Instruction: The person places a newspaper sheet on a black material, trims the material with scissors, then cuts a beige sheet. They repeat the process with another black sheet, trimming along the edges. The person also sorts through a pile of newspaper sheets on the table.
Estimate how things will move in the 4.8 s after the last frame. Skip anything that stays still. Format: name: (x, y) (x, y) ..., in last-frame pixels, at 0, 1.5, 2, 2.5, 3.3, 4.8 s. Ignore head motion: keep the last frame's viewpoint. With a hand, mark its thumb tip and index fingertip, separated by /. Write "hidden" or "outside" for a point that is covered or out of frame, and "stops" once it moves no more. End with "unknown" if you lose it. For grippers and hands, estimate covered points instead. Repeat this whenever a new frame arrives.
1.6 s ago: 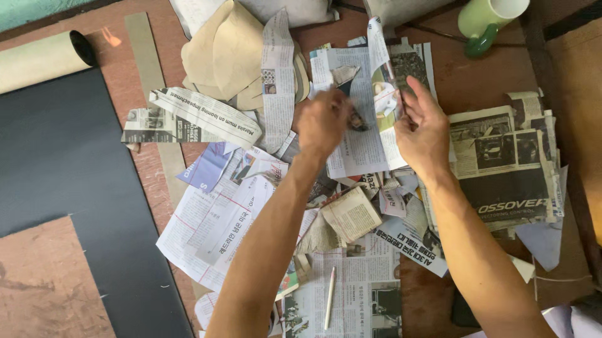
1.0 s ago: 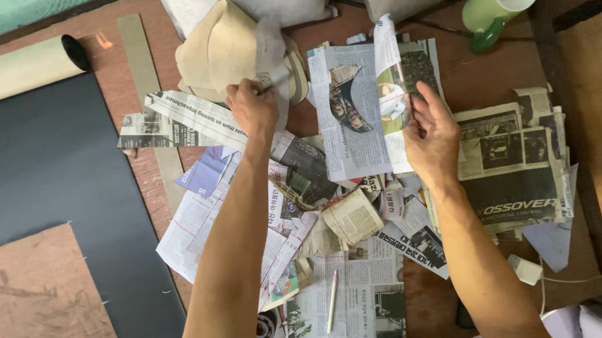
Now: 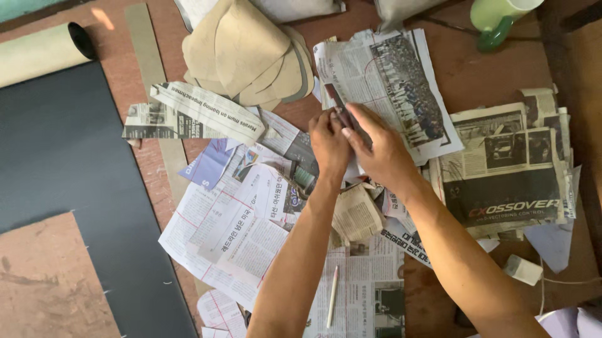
folded newspaper bundle: (386, 101) (396, 113) (390, 99) (394, 105) (351, 126) hidden
left hand: (335, 111)/(334, 104) (246, 326)/(242, 315) unknown
right hand: (349, 134)/(351, 105) (396, 162)/(413, 136) (369, 163)/(373, 142) (375, 168)/(386, 141) (352, 217)/(353, 194) outside

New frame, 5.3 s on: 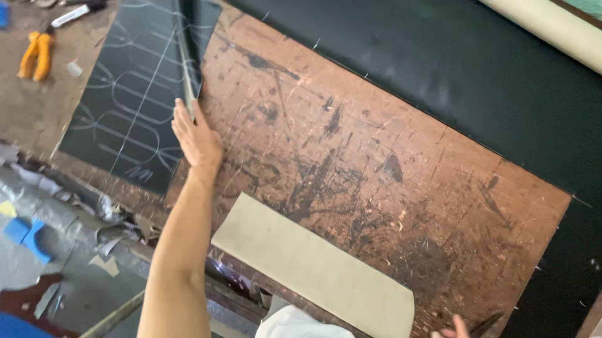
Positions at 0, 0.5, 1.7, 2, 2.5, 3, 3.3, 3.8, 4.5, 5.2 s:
beige-backed black sheet with rounded end: (315, 270) (315, 269) (358, 277) (336, 193) (336, 206) (322, 227) (323, 228) (331, 230) stops
rectangular beige-backed black sheet with chalk outlines: (143, 94) (158, 84) (442, 227) stops
left hand: (214, 130)/(191, 95) (215, 86)/(214, 71) (246, 212)/(252, 195) (234, 176)/(219, 158) (250, 186)/(236, 177) (229, 214)/(215, 206) (218, 210)/(212, 205) (218, 215)/(216, 210) stops
right hand: (426, 310)/(463, 293) (385, 318)/(421, 307) (473, 258)/(478, 246) (425, 218)/(438, 211) (404, 259)/(416, 259) (419, 271)/(423, 273) (419, 266)/(424, 272) (423, 265)/(428, 269) stops

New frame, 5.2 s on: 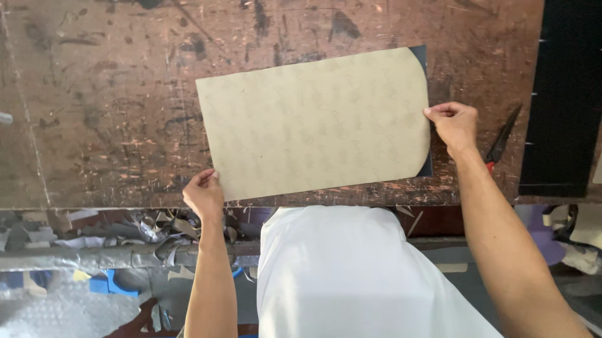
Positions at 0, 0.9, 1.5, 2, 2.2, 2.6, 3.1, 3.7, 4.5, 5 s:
scissors with red and black handles: (497, 150) (497, 150) (497, 150) (497, 150) (497, 150) (497, 150) (497, 150) (506, 161) (413, 234) (397, 212)
left hand: (215, 174)/(212, 172) (210, 179)/(207, 175) (208, 181)/(203, 175) (211, 177)/(205, 174) (214, 174)/(206, 172) (233, 151)/(213, 138) (233, 140)/(211, 126) (393, 153)/(409, 128) (412, 164)/(425, 135) (410, 172)/(417, 158)
right hand: (424, 108)/(429, 107) (472, 155)/(483, 151) (411, 178)/(430, 158) (409, 179)/(426, 159) (409, 181)/(425, 158) (411, 181)/(426, 158) (410, 180)/(425, 158) (463, 185)/(489, 168) (376, 260)/(379, 250) (355, 234)/(362, 230)

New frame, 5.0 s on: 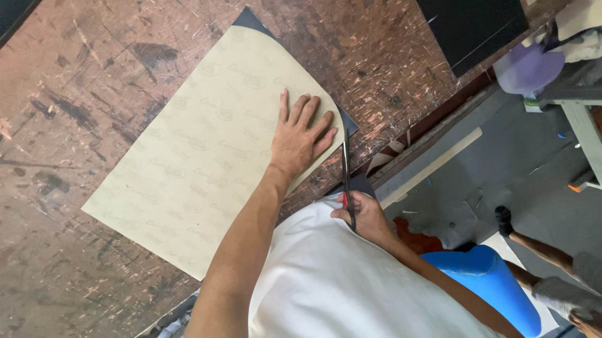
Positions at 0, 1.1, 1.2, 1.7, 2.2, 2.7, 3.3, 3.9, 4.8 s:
scissors with red and black handles: (347, 178) (350, 182) (351, 181) (355, 174) (358, 166) (360, 158) (365, 149) (368, 144) (385, 159)
left hand: (334, 131)/(330, 113) (334, 131)/(331, 115) (334, 131)/(331, 115) (332, 131)/(331, 113) (332, 130)/(330, 109) (332, 128)/(330, 105) (332, 128)/(326, 100) (332, 128)/(326, 100) (336, 133)/(336, 99)
right hand: (332, 215)/(339, 203) (334, 214)/(342, 206) (335, 213)/(343, 204) (343, 207)/(349, 198) (349, 200)/(354, 191) (354, 193)/(359, 182) (363, 184)/(367, 174) (368, 179)/(372, 168) (368, 174)/(375, 170)

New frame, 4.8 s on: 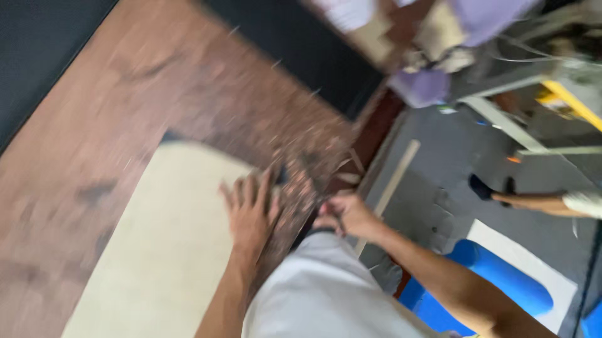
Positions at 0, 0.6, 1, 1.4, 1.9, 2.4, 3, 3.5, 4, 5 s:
beige-backed black sheet with rounded end: (165, 253) (197, 185) (163, 244) (1, 276) (51, 330) stops
rectangular beige-backed black sheet with chalk outlines: (170, 137) (170, 137) (170, 137) (194, 248) (178, 249) (197, 251) (222, 265) (215, 275) (218, 268) (214, 275)
scissors with red and black handles: (325, 207) (297, 139) (293, 135) stops
left hand: (277, 198)/(267, 171) (269, 222)/(257, 214) (224, 222)/(226, 222) (49, 274)/(12, 265) (218, 323)/(191, 302) outside outside outside outside outside
right hand: (317, 223)/(323, 217) (315, 173)/(316, 139) (292, 185)/(282, 159) (271, 197)/(257, 171) (259, 179)/(250, 174) (239, 153)/(238, 147) (242, 162)/(243, 154) (234, 159)/(235, 154) stops

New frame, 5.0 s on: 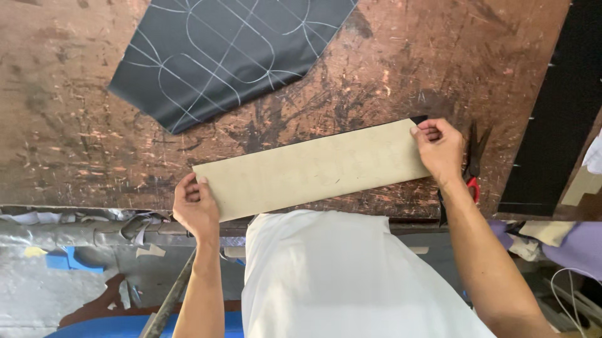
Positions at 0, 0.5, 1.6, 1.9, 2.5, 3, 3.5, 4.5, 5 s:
rectangular beige-backed black sheet with chalk outlines: (312, 169) (310, 167) (300, 167) (302, 168) (300, 166) (297, 168) stops
scissors with red and black handles: (471, 169) (471, 169) (471, 169) (466, 168) (458, 184) (423, 196) (424, 192) (431, 183) (437, 179)
left hand: (202, 179)/(194, 175) (200, 178)/(192, 174) (408, 149)/(401, 126) (412, 154)/(402, 127) (410, 157)/(403, 130) (411, 158)/(411, 139) (411, 158)/(412, 138) (410, 157)/(402, 132) (410, 156)/(399, 126)
right hand: (415, 129)/(420, 128) (410, 129)/(417, 127) (440, 149)/(450, 146) (447, 190)/(468, 175) (458, 219)/(464, 190) (422, 230)/(423, 218) (418, 224)/(422, 214) (427, 214)/(431, 202) (434, 207)/(435, 194)

